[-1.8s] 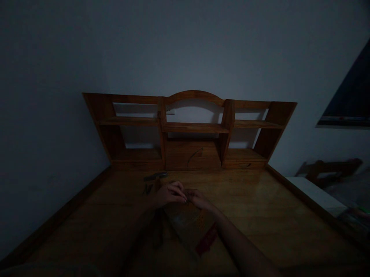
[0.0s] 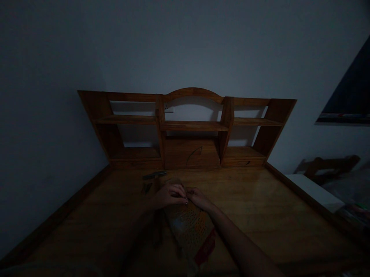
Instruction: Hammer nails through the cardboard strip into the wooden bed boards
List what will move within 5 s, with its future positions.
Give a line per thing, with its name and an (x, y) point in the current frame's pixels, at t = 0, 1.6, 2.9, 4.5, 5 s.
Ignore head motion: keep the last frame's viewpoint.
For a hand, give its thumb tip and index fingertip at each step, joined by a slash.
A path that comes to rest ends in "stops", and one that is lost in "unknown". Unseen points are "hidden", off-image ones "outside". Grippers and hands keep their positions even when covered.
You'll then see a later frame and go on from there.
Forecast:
large cardboard strip with red bands: (190, 223) (185, 194) (185, 179) (181, 177) (168, 173)
small patterned cardboard piece: hidden hidden hidden (197, 163) (190, 173)
left hand: (187, 203)/(188, 201) (156, 170)/(156, 174) (183, 183)/(181, 181) (172, 176)/(171, 178) (167, 173)/(168, 171)

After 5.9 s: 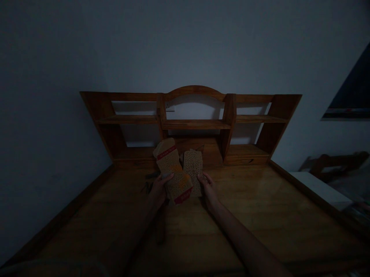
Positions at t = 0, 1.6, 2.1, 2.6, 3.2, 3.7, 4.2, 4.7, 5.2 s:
large cardboard strip with red bands: (173, 172) (157, 182) (173, 189) (181, 185) (167, 183) (172, 186) (178, 190) (182, 193) (172, 181)
small patterned cardboard piece: (193, 172) (192, 174) (186, 177) (191, 178) (192, 172) (191, 172) (189, 177) (193, 177) (197, 169)
left hand: (173, 175)/(173, 170) (169, 173)/(172, 177) (173, 176)/(177, 175) (177, 178)/(178, 176) (168, 173)/(170, 172) unknown
right hand: (200, 176)/(201, 172) (201, 176)/(203, 171) (193, 180)/(196, 173) (197, 176)/(194, 173) (199, 177)/(205, 167) (199, 176)/(200, 170) (195, 178)/(193, 172) (197, 177)/(195, 172) (201, 175)/(205, 168)

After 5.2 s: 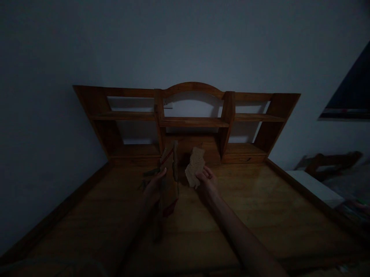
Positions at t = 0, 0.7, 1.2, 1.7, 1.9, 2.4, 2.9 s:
large cardboard strip with red bands: (169, 179) (172, 182) (172, 182) (172, 183) (171, 180) (174, 187) (171, 195)
small patterned cardboard piece: (195, 167) (193, 166) (188, 173) (187, 181) (191, 179) (191, 180) (194, 180)
right hand: (198, 174)/(203, 166) (197, 173)/(201, 169) (198, 179)/(196, 177) (202, 179)/(196, 177) (204, 178)/(199, 175) (202, 179)/(198, 177) (204, 181)/(200, 175)

